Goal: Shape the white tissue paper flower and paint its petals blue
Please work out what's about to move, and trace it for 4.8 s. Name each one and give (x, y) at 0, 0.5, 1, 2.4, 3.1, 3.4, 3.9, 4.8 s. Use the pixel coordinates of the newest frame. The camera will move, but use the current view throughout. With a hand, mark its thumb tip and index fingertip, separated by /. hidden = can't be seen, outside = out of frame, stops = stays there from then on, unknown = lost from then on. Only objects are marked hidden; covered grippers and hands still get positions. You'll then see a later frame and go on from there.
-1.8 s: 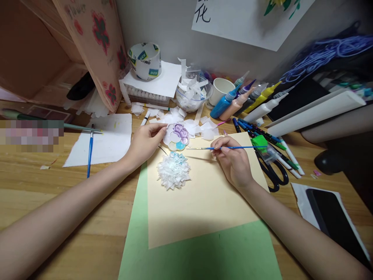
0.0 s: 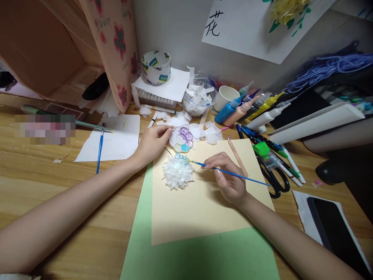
thin blue paintbrush: (227, 172) (228, 172) (230, 173) (233, 173) (225, 156) (224, 156) (226, 173) (222, 174)
right hand: (215, 169)/(207, 170) (216, 170)/(208, 171) (218, 170)/(209, 172) (222, 171)/(213, 172) (220, 153)/(209, 154) (220, 151)/(209, 153) (222, 172)/(209, 173) (217, 173)/(205, 174)

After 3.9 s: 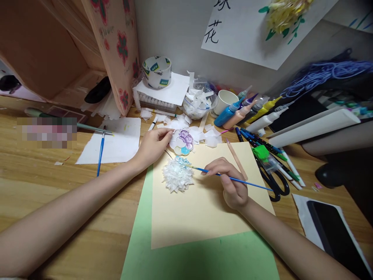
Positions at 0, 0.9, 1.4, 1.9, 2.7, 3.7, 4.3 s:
thin blue paintbrush: (226, 177) (221, 177) (218, 177) (216, 177) (226, 163) (214, 177) (217, 177)
right hand: (222, 175)/(208, 176) (216, 176)/(205, 177) (213, 176)/(203, 176) (212, 177)/(201, 176) (220, 162)/(210, 160) (209, 176)/(200, 176) (212, 176)/(202, 176)

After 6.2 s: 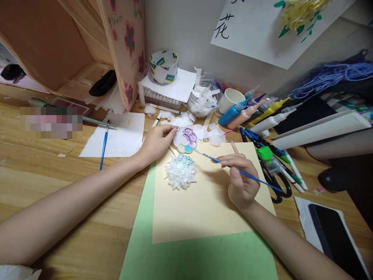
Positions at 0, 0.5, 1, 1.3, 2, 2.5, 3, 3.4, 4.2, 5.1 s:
thin blue paintbrush: (236, 170) (226, 161) (221, 176) (225, 174) (228, 172) (227, 171) (229, 163) (226, 162) (213, 151) (215, 151)
right hand: (229, 166)/(219, 163) (221, 158)/(212, 158) (216, 176)/(207, 175) (219, 173)/(209, 172) (221, 170)/(211, 170) (222, 170)/(211, 169) (222, 160)/(213, 158) (221, 159)/(212, 158) (214, 149)/(208, 153) (212, 150)/(206, 153)

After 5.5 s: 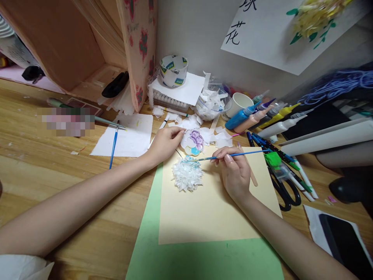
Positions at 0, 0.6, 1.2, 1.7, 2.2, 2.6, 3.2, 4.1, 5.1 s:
thin blue paintbrush: (227, 156) (225, 156) (225, 159) (225, 159) (240, 151) (238, 150) (228, 166) (228, 167) (225, 159)
right hand: (224, 154)/(219, 158) (223, 155)/(216, 158) (221, 158)/(214, 161) (223, 158)/(216, 162) (235, 150)/(228, 151) (234, 148)/(227, 149) (222, 166)/(213, 168) (222, 167)/(212, 169) (218, 160)/(208, 160)

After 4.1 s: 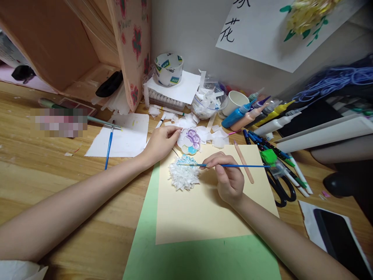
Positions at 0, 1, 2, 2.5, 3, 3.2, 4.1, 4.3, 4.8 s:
thin blue paintbrush: (224, 166) (220, 158) (221, 153) (228, 152) (218, 143) (223, 141) (223, 138) (218, 138) (216, 140)
right hand: (218, 166)/(208, 168) (214, 158)/(204, 159) (217, 153)/(208, 153) (225, 151)/(213, 153) (217, 142)/(205, 150) (216, 143)/(204, 150) (217, 139)/(205, 145) (212, 140)/(201, 147) (208, 142)/(198, 149)

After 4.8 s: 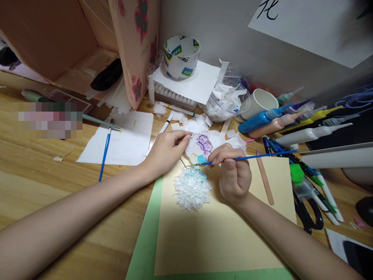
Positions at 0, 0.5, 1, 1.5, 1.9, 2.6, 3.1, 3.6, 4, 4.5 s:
thin blue paintbrush: (240, 159) (244, 159) (241, 159) (241, 159) (280, 158) (255, 152) (238, 148) (238, 148) (232, 146) (232, 146)
right hand: (227, 159)/(213, 166) (229, 160)/(214, 167) (231, 159)/(215, 167) (230, 161)/(215, 168) (262, 156)/(241, 160) (240, 152)/(222, 159) (226, 150)/(212, 160) (224, 150)/(211, 162) (224, 147)/(212, 158) (224, 146)/(211, 157)

